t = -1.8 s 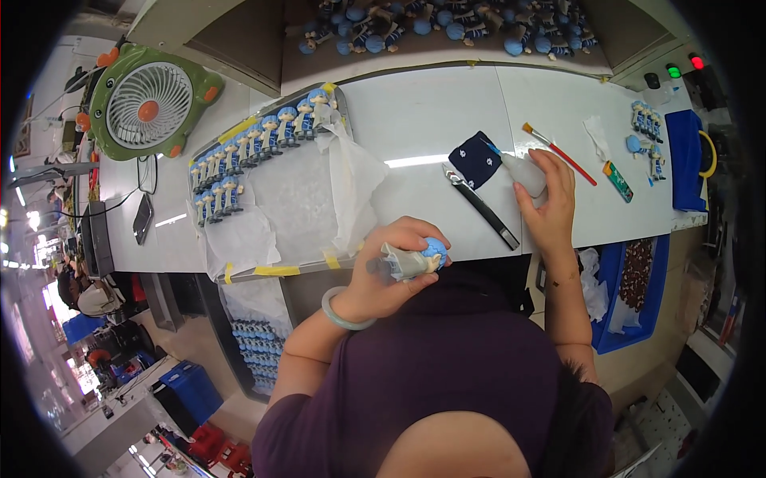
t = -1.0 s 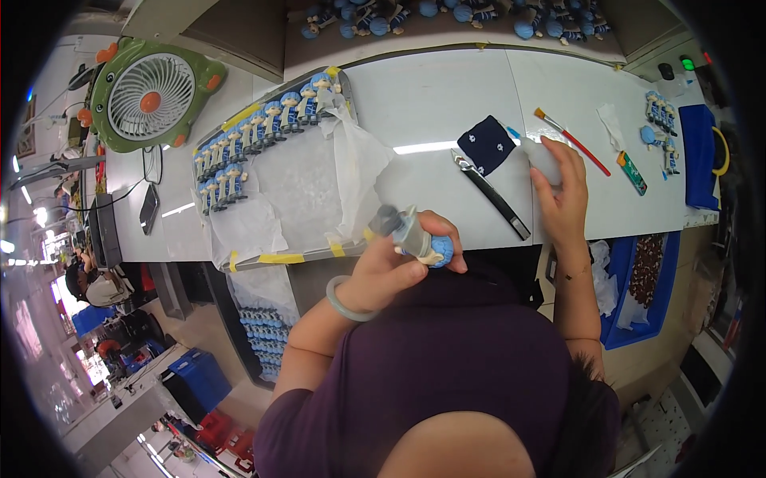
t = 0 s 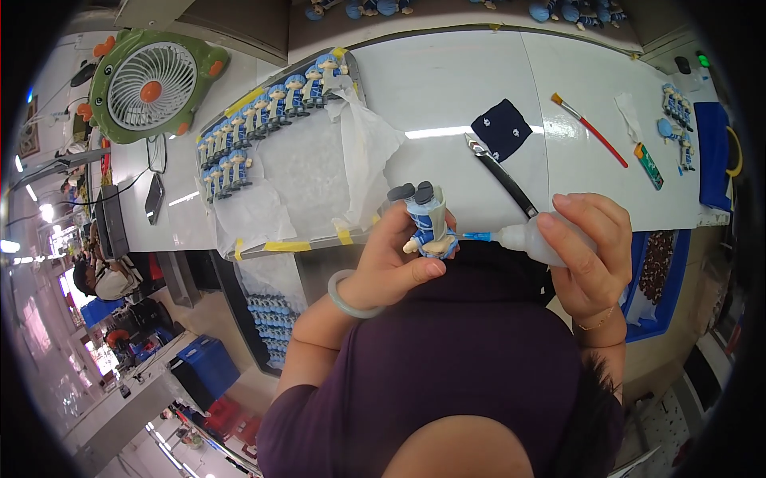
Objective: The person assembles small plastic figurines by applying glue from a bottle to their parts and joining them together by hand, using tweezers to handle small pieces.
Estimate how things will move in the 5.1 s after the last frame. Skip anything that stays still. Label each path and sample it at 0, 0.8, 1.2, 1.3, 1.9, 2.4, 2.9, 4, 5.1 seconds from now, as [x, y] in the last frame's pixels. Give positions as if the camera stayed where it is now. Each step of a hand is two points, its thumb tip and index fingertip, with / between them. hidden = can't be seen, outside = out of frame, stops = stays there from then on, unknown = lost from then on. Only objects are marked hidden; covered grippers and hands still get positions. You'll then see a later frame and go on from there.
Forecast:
blue-haired caped figurine: [429, 221] [431, 222] [431, 222] [432, 221] [427, 201] [468, 213] [492, 208] [481, 204] [459, 216]
glue bottle with blue nozzle: [535, 239] [533, 241] [533, 241] [532, 241] [556, 151] [553, 157] stops
left hand: [442, 280]/[441, 213] [443, 283]/[444, 215] [445, 281]/[443, 213] [446, 279]/[444, 214] [440, 234]/[448, 188] [463, 250]/[466, 210] [477, 245]/[483, 212] [462, 222]/[473, 202] [435, 217]/[445, 164]

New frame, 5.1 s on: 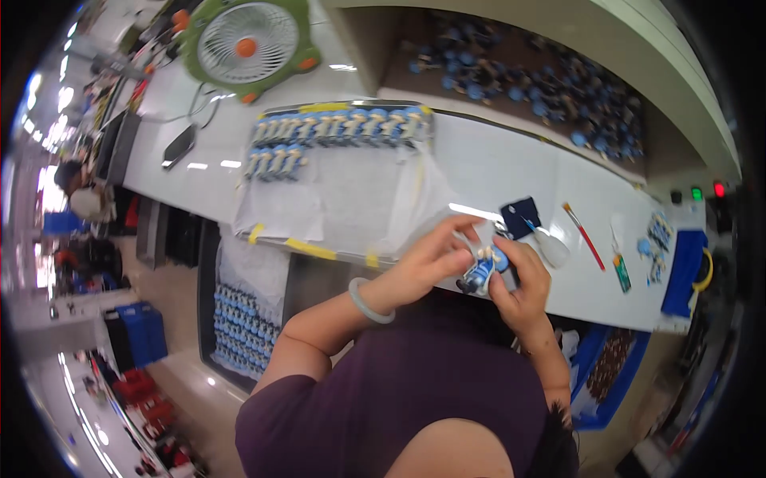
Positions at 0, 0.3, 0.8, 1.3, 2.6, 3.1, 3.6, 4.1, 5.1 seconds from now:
blue-haired caped figurine: [482, 269] [388, 215] [308, 165] stops
blue-haired caped figurine: hidden hidden hidden hidden hidden hidden [419, 205] [460, 297] [502, 252]
left hand: [466, 264]/[480, 230] [399, 230]/[393, 195] [314, 175]/[303, 155] [307, 191]/[310, 155] [547, 62]/[550, 33] [503, 96]/[506, 59] [419, 234]/[415, 179] [454, 320]/[465, 269] [491, 291]/[504, 219]
right hand: [488, 272]/[487, 242] [473, 278]/[479, 239] [501, 287]/[502, 257] [512, 288]/[516, 263] [561, 295]/[571, 282] [562, 290]/[571, 278] [565, 284]/[573, 274] [575, 280]/[581, 269] [574, 288]/[580, 278]

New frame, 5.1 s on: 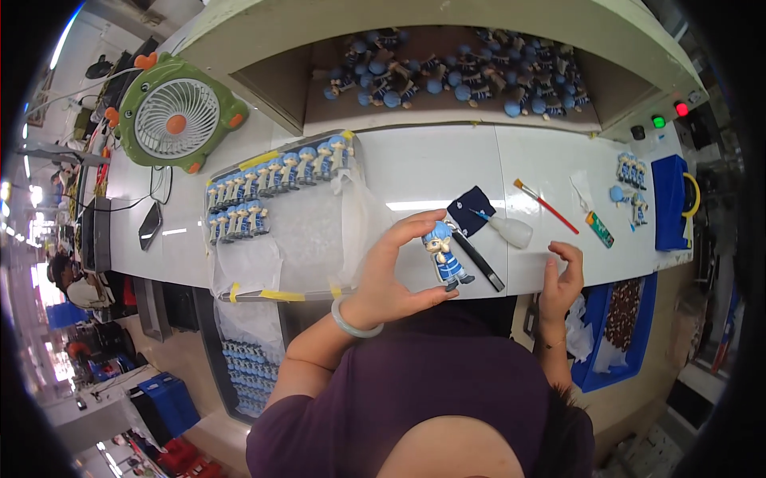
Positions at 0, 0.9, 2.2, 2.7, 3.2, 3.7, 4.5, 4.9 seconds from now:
glue bottle with blue nozzle: [512, 231] [512, 231] [512, 231] [510, 226] [517, 241] [508, 298] [504, 306] [503, 308]
blue-haired caped figurine: [445, 256] [451, 284] [440, 317] [422, 321] [437, 326] [441, 328] stops
left hand: [449, 295]/[435, 225] [454, 327]/[440, 253] [421, 319]/[447, 293] [413, 310]/[437, 301] [417, 325]/[442, 300] [423, 336]/[441, 304] [428, 343]/[439, 305] [429, 343]/[439, 307]
right hand: [548, 262]/[552, 250] [452, 321]/[465, 303] [516, 248]/[524, 230] [501, 241]/[513, 209] [509, 251]/[515, 225] [495, 301]/[503, 277] [513, 305]/[504, 291] [509, 307]/[504, 293]

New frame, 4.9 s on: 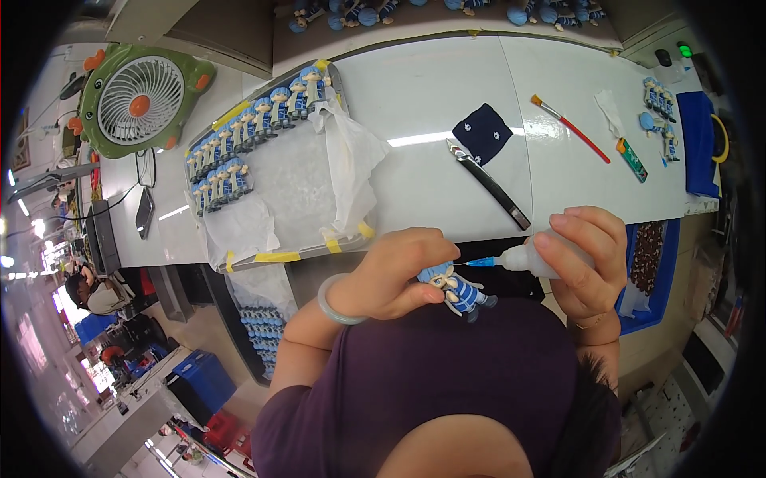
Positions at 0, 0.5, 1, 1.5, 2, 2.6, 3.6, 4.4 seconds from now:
glue bottle with blue nozzle: [536, 258] [533, 263] [560, 211] [561, 191] [548, 214] [544, 230] [544, 217] [530, 256]
blue-haired caped figurine: [458, 290] [459, 289] [452, 284] [448, 277] [426, 290] [435, 301] [430, 254] [426, 286]
left hand: [443, 309]/[453, 258] [445, 306]/[455, 256] [428, 290]/[450, 248] [421, 282]/[447, 240] [402, 274]/[452, 255] [414, 286]/[449, 258] [412, 235]/[439, 219] [403, 266]/[436, 242]
right hand: [543, 256]/[538, 240] [541, 259]/[539, 250] [547, 218]/[558, 189] [539, 203]/[550, 175] [524, 230]/[536, 197] [520, 246]/[532, 208] [523, 229]/[533, 195] [537, 250]/[532, 240]

